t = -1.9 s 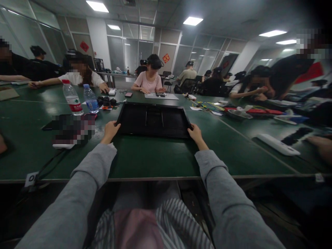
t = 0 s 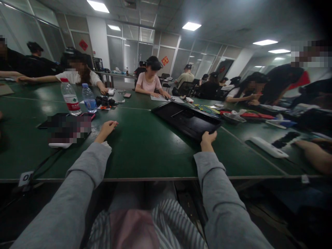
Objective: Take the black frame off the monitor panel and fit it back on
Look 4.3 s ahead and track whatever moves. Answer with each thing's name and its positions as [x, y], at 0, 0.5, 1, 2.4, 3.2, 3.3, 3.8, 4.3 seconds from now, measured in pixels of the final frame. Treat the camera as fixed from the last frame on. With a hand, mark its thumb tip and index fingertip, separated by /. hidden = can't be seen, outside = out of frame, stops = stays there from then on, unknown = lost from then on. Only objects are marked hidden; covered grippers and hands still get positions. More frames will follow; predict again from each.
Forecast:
black rectangular bezel frame: [186, 120] [200, 115] [219, 109] [150, 121] [151, 126] [151, 127] [152, 126] [153, 125]
black monitor panel: [186, 121] [200, 124] [219, 128] stops
left hand: [119, 120]/[119, 124] [118, 121]/[118, 125] [117, 121]/[117, 122] [115, 123]/[115, 123] [117, 126]/[115, 126] [117, 126]/[116, 126] [129, 127]/[123, 121] [133, 133]/[129, 132]

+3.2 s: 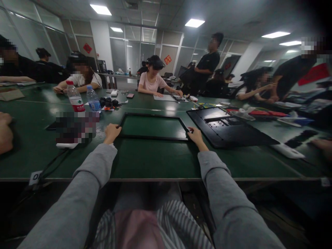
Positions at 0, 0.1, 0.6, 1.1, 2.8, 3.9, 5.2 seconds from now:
black rectangular bezel frame: [154, 127] [154, 127] [155, 126] [157, 125] [159, 99] [159, 117] [157, 120]
black monitor panel: [226, 127] [226, 127] [226, 127] [226, 127] [183, 119] [158, 121] [156, 122]
left hand: [120, 127]/[119, 127] [121, 127]/[119, 127] [132, 128]/[126, 122] [136, 134]/[132, 133] [131, 120]/[127, 121] [134, 131]/[132, 129] [122, 125]/[122, 122]
right hand: [189, 133]/[188, 128] [188, 133]/[187, 128] [188, 133]/[189, 127] [189, 132]/[188, 126] [196, 131]/[202, 123] [191, 128]/[191, 122] [188, 128]/[189, 124]

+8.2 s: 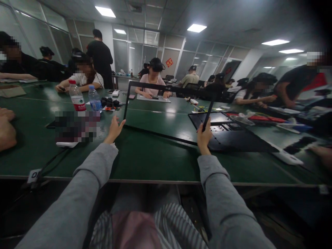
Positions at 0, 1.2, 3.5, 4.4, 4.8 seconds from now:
black rectangular bezel frame: [169, 113] [154, 128] [155, 101] [157, 118] [157, 117]
black monitor panel: [226, 132] [226, 132] [211, 126] [157, 123] [156, 123]
left hand: [124, 121]/[117, 115] [124, 126]/[120, 127] [131, 121]/[126, 123] [133, 129]/[129, 126] [135, 133]/[130, 130]
right hand: [200, 125]/[204, 119] [186, 134]/[187, 129] [211, 134]/[227, 133] [189, 126]/[191, 126] [189, 129]/[190, 123]

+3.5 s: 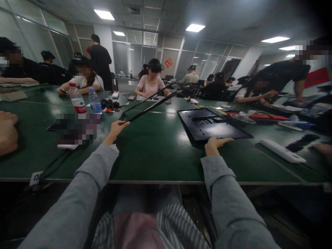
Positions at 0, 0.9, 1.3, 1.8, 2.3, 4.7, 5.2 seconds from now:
black rectangular bezel frame: [155, 102] [157, 119] [157, 118] [156, 123] [155, 123] [191, 123] [206, 118]
black monitor panel: [211, 125] [157, 124] [156, 124] [155, 124] [155, 124] [191, 124] [206, 127]
left hand: [131, 122]/[126, 124] [133, 131]/[129, 128] [135, 134]/[130, 131] [135, 134]/[130, 132] [125, 123]/[122, 120] [116, 123]/[113, 120] [116, 123]/[113, 121]
right hand: [212, 134]/[227, 132] [189, 126]/[191, 126] [189, 129]/[190, 123] [187, 131]/[189, 126] [188, 134]/[189, 127] [213, 135]/[220, 132] unknown

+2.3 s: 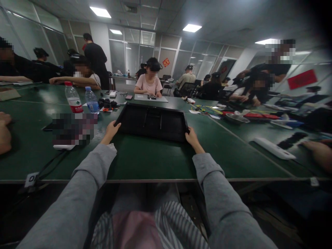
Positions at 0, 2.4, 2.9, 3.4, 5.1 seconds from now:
black rectangular bezel frame: [153, 122] [188, 122] [202, 117] [225, 109] [153, 127]
black monitor panel: [153, 123] [188, 123] [203, 126] [225, 130] [225, 130]
left hand: [122, 123]/[119, 120] [114, 122]/[111, 120] [113, 123]/[111, 120] [114, 123]/[109, 119] [123, 126]/[122, 126]
right hand: [185, 133]/[186, 126] [209, 134]/[216, 131] unknown

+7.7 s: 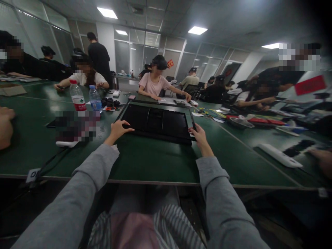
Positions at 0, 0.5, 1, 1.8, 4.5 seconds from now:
black rectangular bezel frame: [158, 118] [157, 122] [156, 122] [156, 127] [167, 112]
black monitor panel: [157, 124] [157, 124] [156, 123] [156, 127] [229, 135]
right hand: [191, 124]/[192, 123] [187, 131]/[190, 126] [186, 131]/[188, 126] [188, 131]/[191, 125] [197, 127]/[205, 120]

